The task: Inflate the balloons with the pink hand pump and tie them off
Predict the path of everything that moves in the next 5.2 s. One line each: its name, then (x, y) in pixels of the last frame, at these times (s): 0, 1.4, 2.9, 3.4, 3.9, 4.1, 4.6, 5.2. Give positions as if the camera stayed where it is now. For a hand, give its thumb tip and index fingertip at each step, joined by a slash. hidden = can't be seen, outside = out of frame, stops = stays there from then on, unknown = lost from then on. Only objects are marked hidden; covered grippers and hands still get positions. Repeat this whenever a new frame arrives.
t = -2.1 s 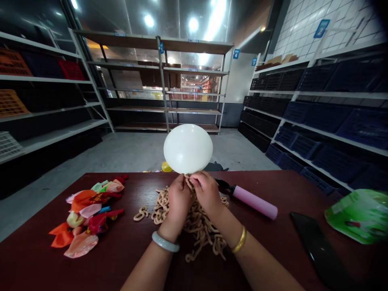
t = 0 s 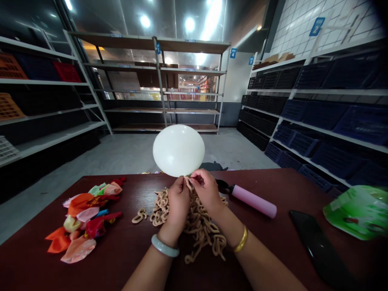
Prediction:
white balloon: (179, 150) (180, 155) (187, 157) hidden hidden hidden hidden hidden
peach printed balloon: (113, 189) (113, 189) (113, 189) (122, 182) (132, 174) (147, 163) (181, 169) (163, 176)
tan curved clip: (189, 184) (205, 185) (183, 163) hidden hidden hidden hidden hidden
left hand: (187, 182)/(190, 187) (204, 181)/(204, 189) (178, 175)/(184, 176) (150, 178)/(158, 174) (139, 177)/(145, 172) (137, 175)/(140, 175) (190, 175)/(191, 180) (171, 172)/(174, 170)
right hand: (193, 178)/(191, 179) (207, 167)/(209, 170) (184, 151)/(184, 151) unknown

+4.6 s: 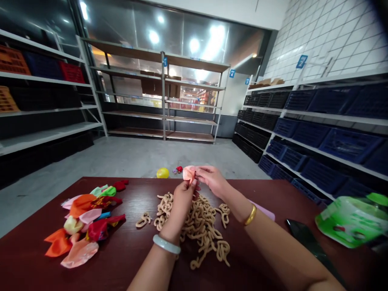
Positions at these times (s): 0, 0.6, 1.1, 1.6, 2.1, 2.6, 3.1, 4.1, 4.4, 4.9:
peach printed balloon: (190, 173) (170, 180) (160, 183) (170, 183) (177, 182) (176, 178) (174, 179) (182, 181) stops
pink hand pump: (258, 209) (245, 202) (208, 200) (215, 198) (217, 196) (218, 199) (223, 206) (227, 205) (227, 206) (227, 208)
left hand: (198, 179)/(198, 185) (179, 176)/(182, 174) (171, 176)/(174, 175) (180, 176)/(182, 177) (192, 178)/(192, 178) (185, 174)/(187, 172) (185, 174)/(187, 175) (198, 180)/(198, 182) (196, 179)/(197, 177) (198, 179)/(199, 179)
right hand: (196, 170)/(191, 170) (241, 206)/(240, 194) (202, 205)/(205, 193) (208, 205)/(210, 193) (209, 203)/(211, 192) (207, 207)/(207, 196) (211, 208)/(208, 204) (214, 206)/(212, 202) (213, 206)/(210, 203) (213, 215)/(208, 204)

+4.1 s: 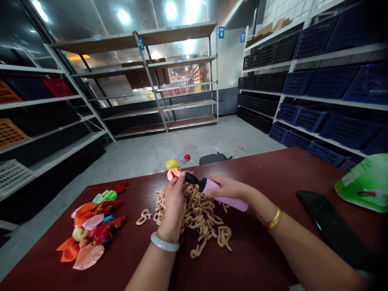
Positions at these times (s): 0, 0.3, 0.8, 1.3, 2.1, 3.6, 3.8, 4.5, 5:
peach printed balloon: (174, 174) (170, 171) (170, 173) (110, 174) (145, 166) (99, 180) (116, 178) (113, 177) (131, 175)
pink hand pump: (219, 192) (217, 195) (216, 197) (208, 187) (202, 193) (208, 187) stops
left hand: (185, 172)/(188, 172) (181, 171)/(183, 168) (180, 172)/(182, 172) (138, 173)/(139, 175) (167, 172)/(169, 175) (133, 174)/(136, 177) (148, 173)/(151, 176) (145, 173)/(147, 177) (162, 174)/(164, 179)
right hand: (207, 195)/(207, 189) (205, 196)/(204, 191) (204, 205)/(201, 193) (210, 196)/(210, 186) (201, 203)/(202, 189) (208, 197)/(209, 187) (208, 196)/(210, 187) (203, 199)/(206, 188) (207, 197)/(209, 186)

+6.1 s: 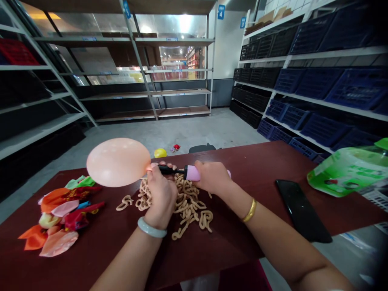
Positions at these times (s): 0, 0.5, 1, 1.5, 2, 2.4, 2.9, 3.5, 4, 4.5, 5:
peach printed balloon: (119, 162) (80, 149) (113, 160) (89, 145) (97, 171) (98, 171) (61, 153) (105, 147) (44, 163) (96, 150) (35, 185)
pink hand pump: (196, 173) (193, 170) (198, 170) (196, 166) (197, 167) (190, 175) (199, 166) (188, 177) (198, 166) (189, 177) (195, 169)
left hand: (157, 161)/(156, 165) (132, 158)/(131, 161) (156, 159)/(158, 163) (144, 155)/(143, 158) (147, 157)/(145, 161) (156, 161)/(154, 165) (129, 158)/(125, 161) (154, 162)/(152, 165) (128, 160)/(123, 164) (158, 164)/(156, 167) (122, 162)/(120, 165)
right hand: (195, 179)/(198, 169) (192, 177)/(198, 167) (196, 176)/(199, 166) (196, 172)/(199, 161) (197, 174)/(200, 163) (187, 181)/(190, 172) (200, 172)/(202, 163) (186, 182)/(191, 173) (200, 173)/(202, 163) (185, 183)/(191, 173) (195, 177)/(199, 166)

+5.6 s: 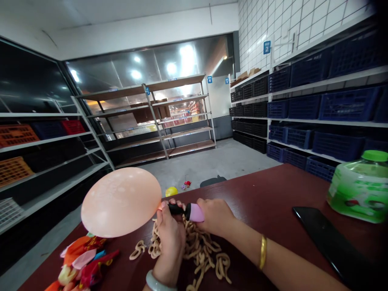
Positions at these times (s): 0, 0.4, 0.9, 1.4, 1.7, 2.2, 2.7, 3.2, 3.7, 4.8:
peach printed balloon: (121, 202) (87, 219) (129, 208) (96, 204) (81, 217) (116, 194) (79, 217) (119, 202) (93, 207) (76, 211)
pink hand pump: (199, 213) (206, 203) (203, 213) (205, 205) (207, 206) (201, 213) (206, 203) (203, 215) (204, 209) (204, 207)
left hand: (168, 202)/(168, 205) (140, 202)/(140, 205) (170, 202)/(169, 205) (146, 200)/(144, 203) (149, 202)/(148, 205) (171, 201)/(169, 204) (141, 201)/(139, 204) (170, 202)/(172, 205) (141, 200)/(142, 204) (140, 200)/(141, 204)
right hand: (198, 219)/(201, 209) (205, 211)/(210, 200) (202, 218)/(205, 209) (204, 212)/(208, 201) (206, 214)/(209, 202) (198, 220)/(202, 208) (205, 213)/(210, 200) (198, 225)/(202, 210) (203, 218)/(208, 207) (203, 214)/(207, 203)

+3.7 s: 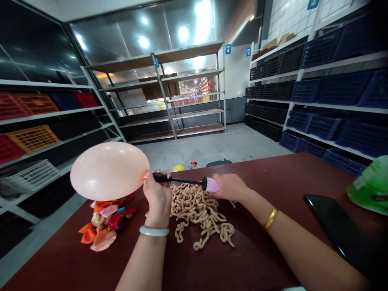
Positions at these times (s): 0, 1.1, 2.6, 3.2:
peach printed balloon: (110, 171) (96, 172) (126, 163) (157, 163)
left hand: (153, 170)/(154, 174) (153, 170)/(153, 173) (173, 172)/(174, 174) (191, 175)/(193, 178)

